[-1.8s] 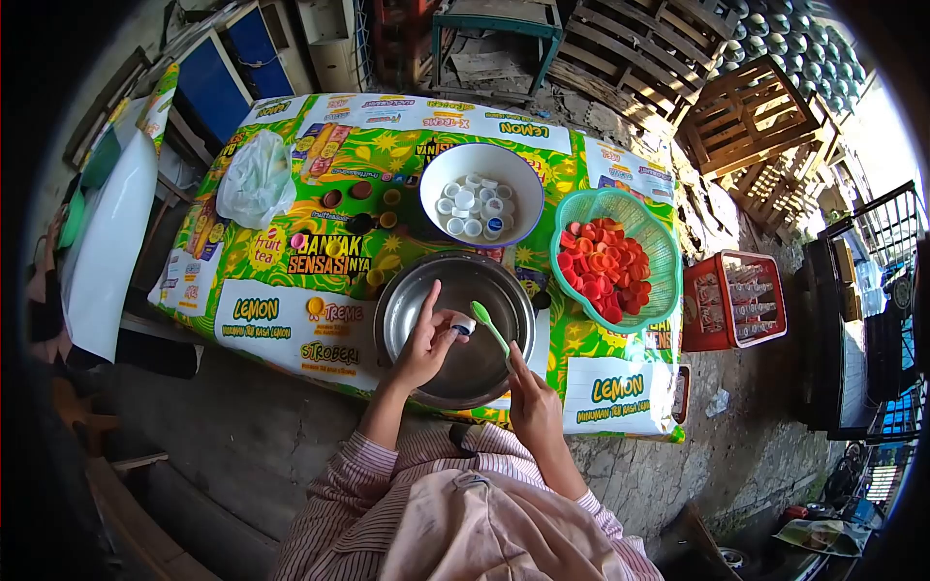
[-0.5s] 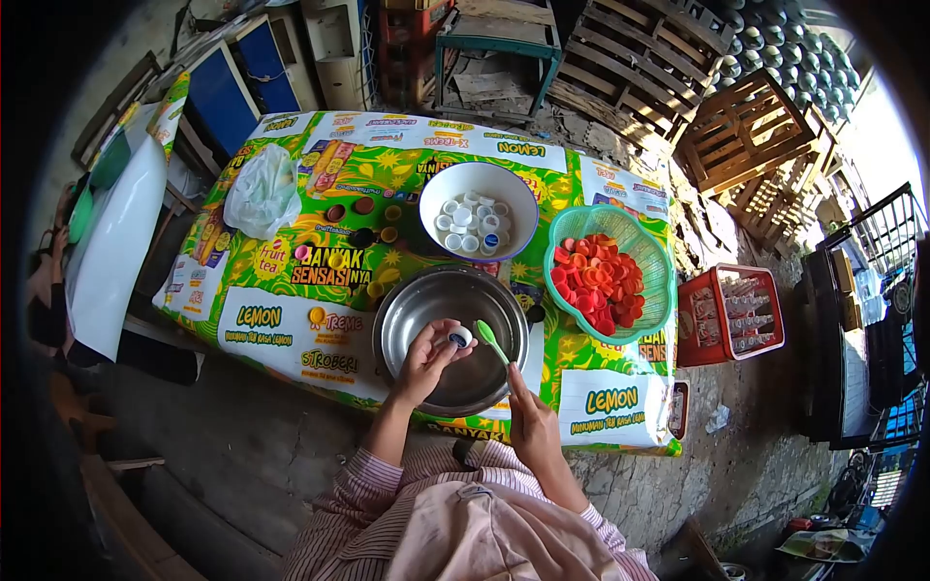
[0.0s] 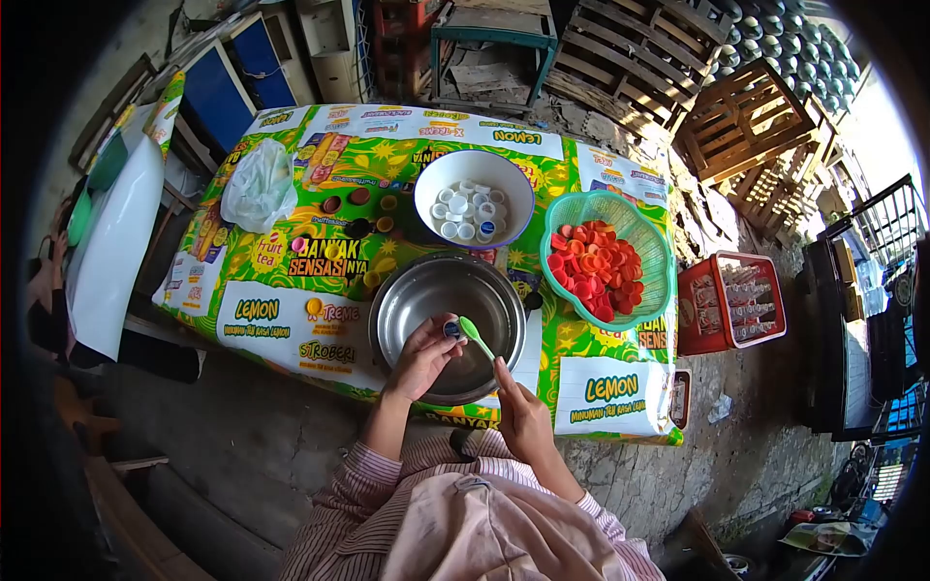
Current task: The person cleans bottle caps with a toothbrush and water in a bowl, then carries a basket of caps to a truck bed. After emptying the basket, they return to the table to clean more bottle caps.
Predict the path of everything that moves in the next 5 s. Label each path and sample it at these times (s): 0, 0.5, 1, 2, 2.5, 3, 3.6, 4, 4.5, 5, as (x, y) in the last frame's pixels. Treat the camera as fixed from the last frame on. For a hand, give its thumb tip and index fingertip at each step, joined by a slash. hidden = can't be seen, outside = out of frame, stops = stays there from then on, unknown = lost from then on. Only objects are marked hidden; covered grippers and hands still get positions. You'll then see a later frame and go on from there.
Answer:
left hand: (447, 336)/(453, 314) (441, 334)/(442, 316) (433, 330)/(440, 315) (438, 332)/(446, 317) (446, 340)/(452, 318) (451, 330)/(458, 310) (436, 318)/(446, 294) (435, 316)/(450, 306) (442, 316)/(454, 302) (448, 324)/(458, 304)

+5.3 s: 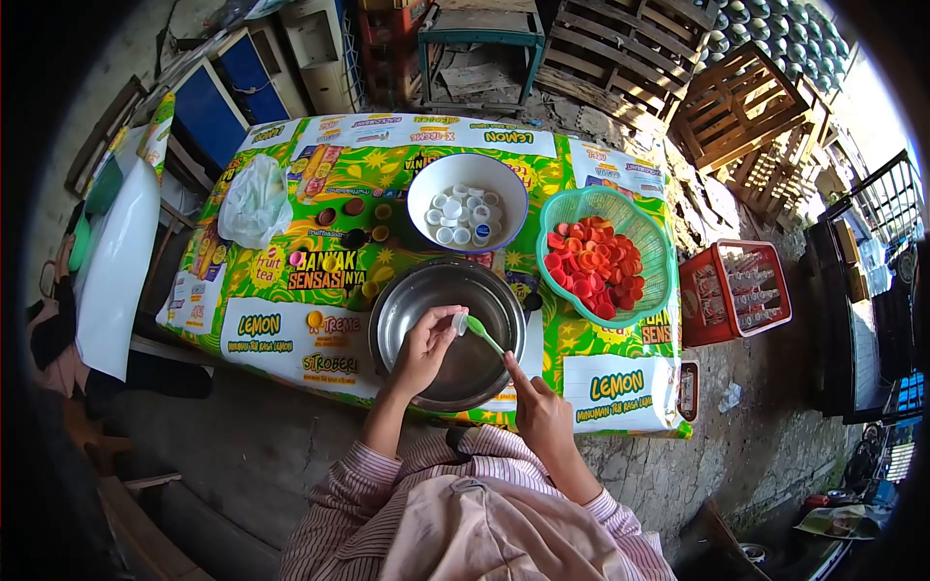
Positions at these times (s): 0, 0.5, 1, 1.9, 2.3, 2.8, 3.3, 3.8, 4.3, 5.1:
green toothbrush: (487, 336) (487, 335) (488, 333) (483, 337) (496, 344) (509, 335) (475, 321) (478, 320) (493, 346) (502, 345)
white bottle cap: (461, 322) (464, 319) (458, 312) (433, 302) (432, 308) (439, 300) (444, 303) (451, 306) (448, 286) hidden
left hand: (455, 328)/(460, 308) (456, 324)/(466, 304) (452, 318)/(465, 301) (419, 308)/(429, 284) (417, 316)/(429, 282) (422, 305)/(437, 282) (430, 295)/(447, 293) (446, 295)/(454, 300) (445, 295)/(456, 280) (299, 309)/(290, 293)
right hand: (521, 394)/(509, 358) (524, 389)/(513, 353) (525, 382)/(513, 347) (523, 386)/(508, 351) (531, 397)/(520, 364) (538, 396)/(535, 359) (529, 380)/(508, 336) (531, 381)/(505, 334) (520, 401)/(514, 364) (488, 387)/(500, 384)

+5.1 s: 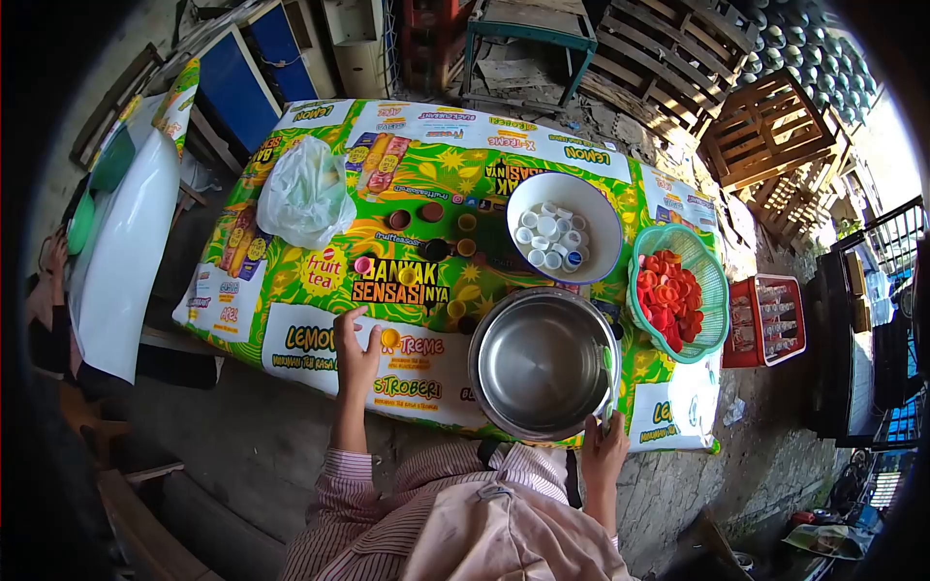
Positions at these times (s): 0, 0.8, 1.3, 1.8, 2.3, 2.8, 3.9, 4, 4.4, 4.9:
green toothbrush: (606, 381) (608, 377) (642, 395) (641, 390) (646, 394) (619, 372) (584, 374) (580, 377) (598, 369) (577, 375)
yellow bottle cap: (389, 337) (412, 325) (518, 361) (546, 364) (544, 358) (558, 357) (560, 358) (559, 354) (560, 358) (553, 350)
left hand: (378, 330)/(366, 311) (410, 337)/(409, 311) (521, 377)/(522, 346) (541, 375)/(554, 350) (541, 368)/(550, 317) (548, 359)/(555, 361) (546, 359)/(555, 355) (545, 356)/(555, 353) (547, 357)/(557, 354) (546, 354)/(555, 344)
right hand: (591, 420)/(603, 417) (595, 416)/(604, 418) (626, 423)/(634, 425) (626, 420)/(635, 423) (632, 423)/(641, 422) (626, 419)/(635, 394) (605, 426)/(610, 393) (598, 429)/(600, 397) (599, 419)/(612, 387) (591, 425)/(598, 393)

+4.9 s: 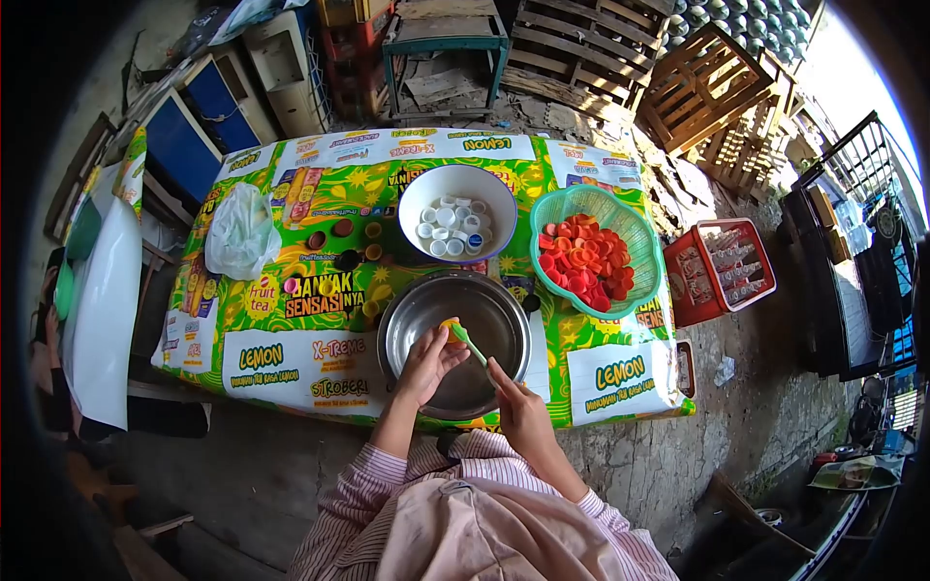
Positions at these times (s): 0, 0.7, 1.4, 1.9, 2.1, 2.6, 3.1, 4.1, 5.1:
green toothbrush: (471, 346) (476, 341) (472, 338) (477, 340) (471, 347) (453, 350) (556, 283) (588, 290) (767, 294)
yellow bottle cap: (450, 327) (453, 334) (452, 338) (453, 340) (449, 339) (466, 364) (557, 298) hidden (610, 289)
yellow bottle cap: (369, 308) (369, 308) (369, 308) (369, 308) (369, 308) (369, 308) (369, 308) (381, 316) (446, 346)
left hand: (442, 331)/(454, 321) (438, 336)/(449, 321) (437, 340)/(449, 328) (437, 343)/(449, 330) (437, 343)/(447, 329) (452, 363)/(461, 348) (370, 325)/(368, 317) (379, 330)/(381, 319) (446, 359)/(441, 353)
right hand: (501, 395)/(495, 360) (504, 394)/(495, 359) (501, 392)/(492, 358) (510, 391)/(498, 357) (506, 395)/(493, 360) (474, 384)/(474, 367) (554, 311)/(560, 310) (568, 326)/(568, 328) (742, 321)/(741, 301)

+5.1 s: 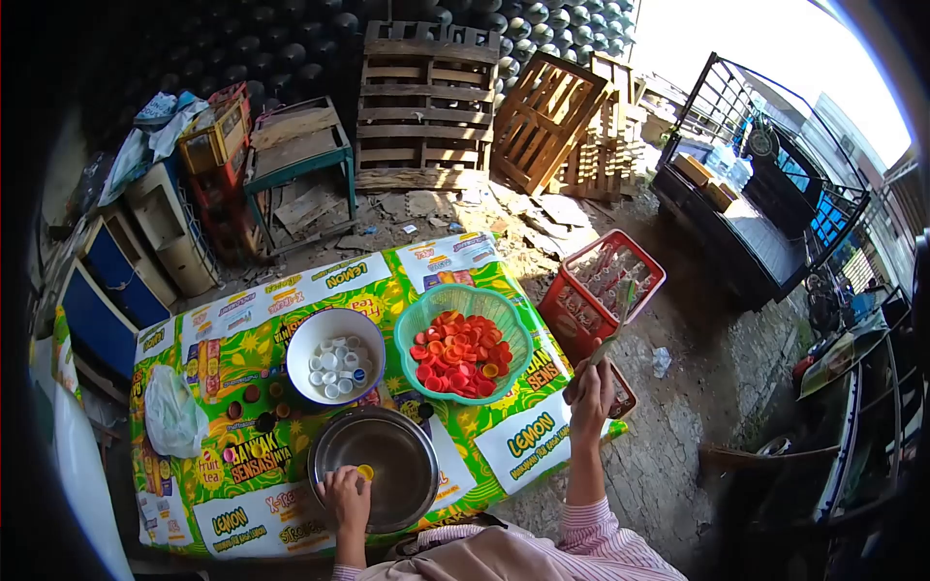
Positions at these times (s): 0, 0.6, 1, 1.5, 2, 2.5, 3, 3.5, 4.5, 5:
green toothbrush: (615, 327) (457, 379) (425, 404) (388, 463) (396, 454) (399, 470) (390, 446) (383, 434) (395, 408) (473, 340)
yellow bottle cap: (365, 474) (368, 477) (370, 475) (366, 462) (371, 462) (374, 458) (398, 464) (401, 466) (422, 441) (488, 373)
left hand: (370, 484)/(364, 480) (368, 485)/(365, 481) (369, 483)/(365, 480) (356, 468)/(366, 466) (368, 472)/(366, 470) (366, 467)/(373, 460) (406, 477)/(396, 477) (411, 483)/(402, 477) unknown
right hand: (597, 363)/(592, 345) (464, 433)/(461, 406) (440, 451)/(433, 427) (425, 492)/(407, 468) (434, 483)/(419, 463) (440, 496)/(422, 472) (416, 480)/(418, 463) (405, 473)/(414, 475) (408, 453)/(417, 442) (486, 370)/(488, 354)

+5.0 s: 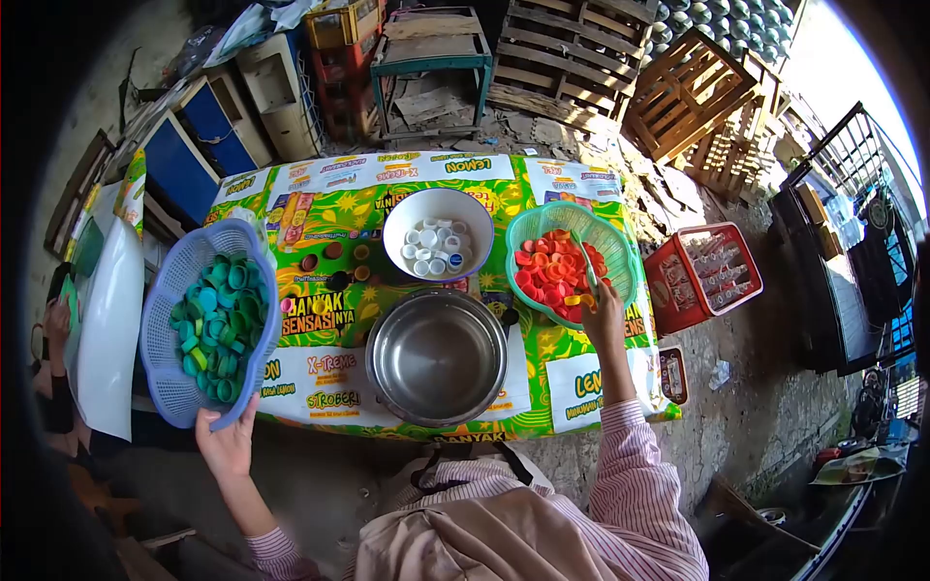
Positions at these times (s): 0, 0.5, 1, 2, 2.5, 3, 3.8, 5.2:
blue basket of green caps: (211, 325) (513, 396) (768, 514) (838, 448) (851, 409) (854, 342) (851, 278) (831, 204)
left hand: (211, 409)/(221, 379) (404, 446)/(400, 442) (556, 495)/(569, 471) (792, 427)/(783, 415) (756, 377)/(754, 361) (738, 348)/(731, 352) (765, 274)/(756, 273) (782, 312)/(778, 313)
right hand: (588, 296)/(596, 281) (537, 397)/(543, 384) (649, 476)/(660, 457) (778, 500)/(779, 497) (818, 448)/(817, 446) (832, 376)/(831, 374) (844, 299)/(840, 298) (838, 212)/(834, 220)

